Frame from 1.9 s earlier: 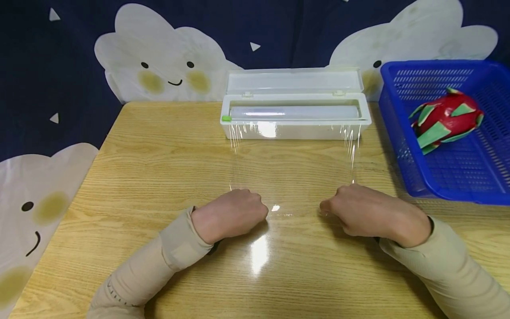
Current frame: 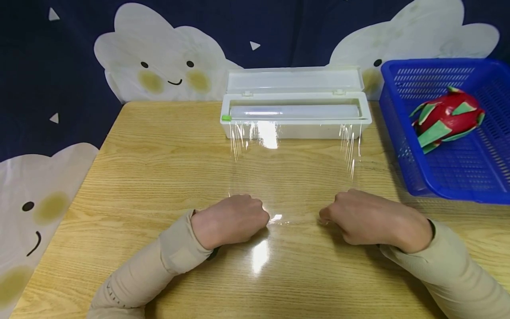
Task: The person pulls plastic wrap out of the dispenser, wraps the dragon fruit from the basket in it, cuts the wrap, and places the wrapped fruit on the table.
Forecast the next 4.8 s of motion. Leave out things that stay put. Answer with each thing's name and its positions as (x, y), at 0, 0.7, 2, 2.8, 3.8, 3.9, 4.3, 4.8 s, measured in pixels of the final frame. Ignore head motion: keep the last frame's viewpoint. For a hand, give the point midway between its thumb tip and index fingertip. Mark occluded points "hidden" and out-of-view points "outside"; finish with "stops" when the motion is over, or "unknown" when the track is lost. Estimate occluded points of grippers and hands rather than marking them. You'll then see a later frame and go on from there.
left hand: (259, 226) (257, 228) (259, 228) (264, 224) (263, 223) (263, 223) (265, 205) (264, 199)
right hand: (338, 227) (337, 230) (329, 232) (327, 231) (323, 225) stops

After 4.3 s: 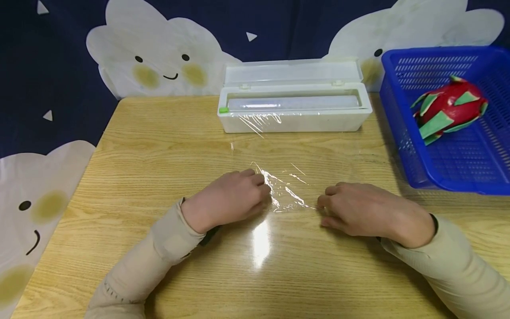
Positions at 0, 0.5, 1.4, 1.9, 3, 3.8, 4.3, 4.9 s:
right hand: (322, 219) (322, 218) (321, 217) (320, 215) (320, 206) (320, 191) (326, 174) (351, 145)

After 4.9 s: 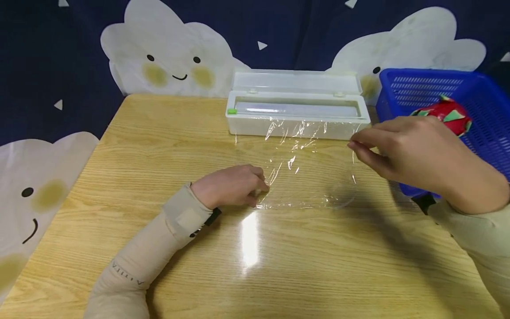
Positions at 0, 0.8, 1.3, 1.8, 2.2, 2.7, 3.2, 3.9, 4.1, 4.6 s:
right hand: (356, 148) (382, 128) (394, 112) (411, 98) (421, 92) (428, 89) (434, 91) (442, 84) (443, 84) (457, 83)

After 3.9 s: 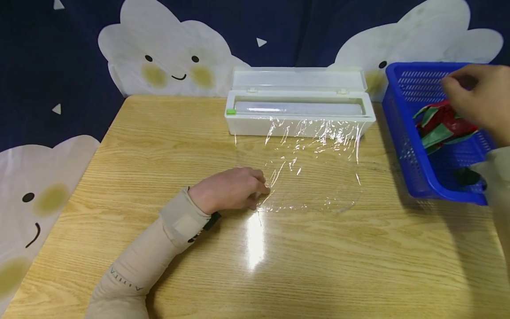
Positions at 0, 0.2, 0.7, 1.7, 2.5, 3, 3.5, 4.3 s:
right hand: (454, 78) (455, 77) (470, 76) (468, 95) (457, 100) (453, 101) stops

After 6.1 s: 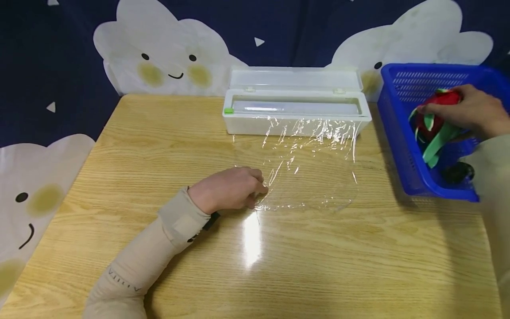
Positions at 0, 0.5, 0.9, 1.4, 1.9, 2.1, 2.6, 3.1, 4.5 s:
red dragon fruit with green leaves: (442, 115) (444, 110) (459, 104) (471, 94) (467, 81) (464, 78) (457, 70) (453, 64) (389, 92)
right hand: (448, 98) (445, 91) (465, 85) (477, 75) (469, 66) (466, 64) (458, 61) (448, 63) (374, 106)

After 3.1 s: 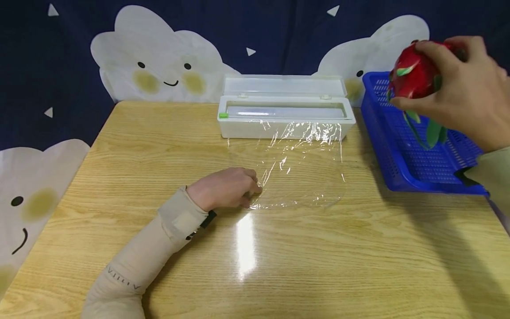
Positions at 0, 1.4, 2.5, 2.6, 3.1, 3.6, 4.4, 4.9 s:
red dragon fruit with green leaves: (421, 74) (367, 98) (322, 131) (318, 133) (298, 146) (286, 159) (275, 166) (274, 166)
right hand: (416, 72) (355, 110) (315, 145) (312, 147) (296, 158) (283, 173) (273, 183) (271, 182)

